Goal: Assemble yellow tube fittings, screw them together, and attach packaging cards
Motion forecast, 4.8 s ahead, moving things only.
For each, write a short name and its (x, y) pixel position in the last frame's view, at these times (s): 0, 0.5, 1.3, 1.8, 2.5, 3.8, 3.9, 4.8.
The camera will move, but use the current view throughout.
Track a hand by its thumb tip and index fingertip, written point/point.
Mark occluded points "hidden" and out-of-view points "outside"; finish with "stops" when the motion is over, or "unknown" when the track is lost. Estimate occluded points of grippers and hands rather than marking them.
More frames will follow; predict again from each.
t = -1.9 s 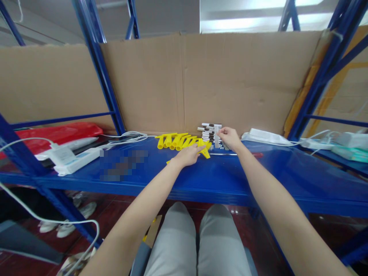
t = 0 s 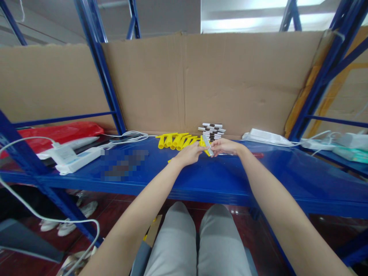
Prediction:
yellow T-shaped tube handle: (194, 152) (194, 153) (195, 153) (195, 153) (198, 153) (186, 147) (185, 148) (186, 151)
flat silver blade: (208, 146) (208, 147) (209, 148) (209, 148) (215, 150) (193, 137) (193, 138) (195, 143)
left hand: (201, 152)/(209, 149) (201, 153)/(208, 146) (201, 153)/(209, 146) (202, 153)/(209, 147) (204, 155)/(214, 147) (188, 145)/(191, 136) (188, 146)/(192, 138) (189, 151)/(194, 143)
right hand: (207, 151)/(209, 151) (204, 155)/(211, 156) (205, 153)/(211, 154) (207, 150)/(209, 149) (209, 143)/(214, 144) (212, 146)/(208, 146) (211, 147)/(207, 146) (206, 146)/(204, 148)

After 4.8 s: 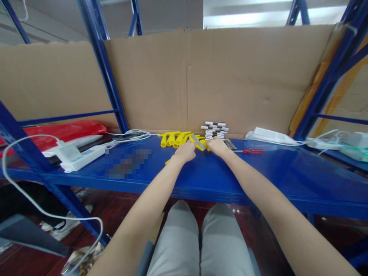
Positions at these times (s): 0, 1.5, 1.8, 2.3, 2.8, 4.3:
yellow T-shaped tube handle: (189, 150) (196, 151) (196, 151) (197, 153) stops
flat silver blade: (198, 142) (209, 146) (209, 146) (209, 152) (209, 153) hidden
small yellow clamp plate: hidden (214, 142) (214, 142) (213, 144) (211, 147) (208, 151)
left hand: (192, 149)/(197, 142) (202, 151)/(208, 144) (202, 151)/(208, 144) (201, 156)/(207, 149) (202, 157)/(208, 149) (202, 158)/(205, 151)
right hand: (209, 145)/(206, 147) (211, 136)/(215, 138) (211, 136)/(216, 138) (211, 139)/(216, 140) (208, 144)/(215, 143) (208, 148)/(209, 147)

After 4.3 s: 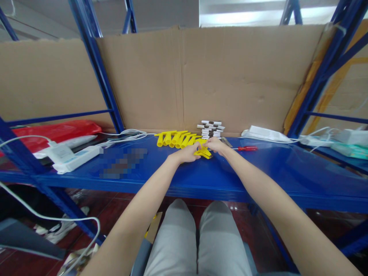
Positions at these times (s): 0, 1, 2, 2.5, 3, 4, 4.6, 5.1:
right hand: (204, 147)/(206, 146) (203, 145)/(205, 146) (210, 145)/(210, 148) (216, 143)/(213, 144) (213, 146)/(212, 148) stops

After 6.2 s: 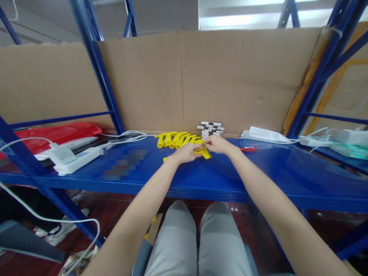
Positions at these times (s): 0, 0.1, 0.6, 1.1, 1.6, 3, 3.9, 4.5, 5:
yellow T-shaped tube handle: (194, 152) (194, 152) (194, 151) (193, 150) (187, 150) (192, 156) (190, 162) stops
small yellow clamp plate: (205, 151) (205, 151) (205, 150) (203, 147) (196, 141) hidden hidden hidden hidden
left hand: (200, 155)/(205, 149) (200, 155)/(205, 149) (199, 154)/(204, 143) (199, 152)/(203, 143) (195, 148)/(200, 140) (195, 141)/(194, 137) (202, 150)/(202, 146) (200, 150)/(201, 146) unknown
right hand: (208, 145)/(200, 148) (208, 145)/(200, 148) (210, 141)/(205, 139) (221, 138)/(216, 138) (225, 146)/(220, 147) (215, 138)/(215, 138) (199, 143)/(205, 142) (198, 145)/(205, 146) (196, 142)/(204, 147)

